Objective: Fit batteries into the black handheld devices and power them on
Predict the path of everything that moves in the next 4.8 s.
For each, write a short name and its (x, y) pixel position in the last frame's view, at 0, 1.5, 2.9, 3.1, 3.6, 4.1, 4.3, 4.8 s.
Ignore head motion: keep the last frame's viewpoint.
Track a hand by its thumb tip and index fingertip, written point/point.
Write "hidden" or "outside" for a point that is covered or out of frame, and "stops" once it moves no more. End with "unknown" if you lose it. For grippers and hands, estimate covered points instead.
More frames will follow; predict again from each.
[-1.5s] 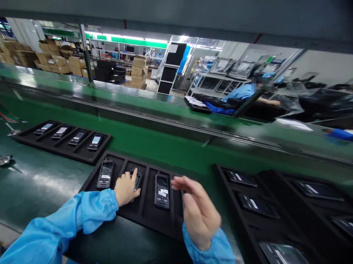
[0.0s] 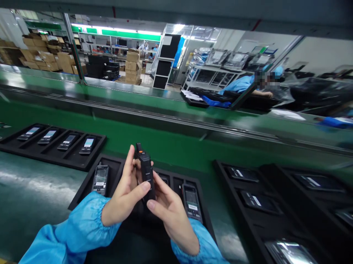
black handheld device: (164, 183) (164, 183) (155, 187) (165, 177) (145, 174) (145, 176) (145, 180) (147, 180)
left hand: (144, 179)/(130, 146) (146, 194)/(141, 147) (148, 183)/(149, 167) (156, 178)/(154, 165) (137, 155)/(138, 149) (152, 171)/(143, 151) (152, 175)/(145, 153) (152, 176)/(151, 161)
right hand: (149, 203)/(151, 170) (148, 208)/(152, 170) (155, 193)/(164, 174) (159, 181)/(175, 163) (146, 198)/(156, 171) (145, 199)/(155, 178) (150, 208)/(154, 193) (162, 203)/(148, 198)

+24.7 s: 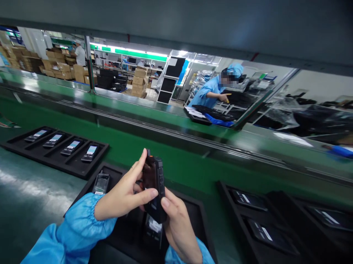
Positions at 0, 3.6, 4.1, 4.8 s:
black foam tray of lit devices: (57, 150) (69, 150) (84, 169) (128, 203)
left hand: (156, 189)/(141, 150) (108, 169)/(108, 163) (125, 205)/(127, 186) (122, 201)/(125, 189)

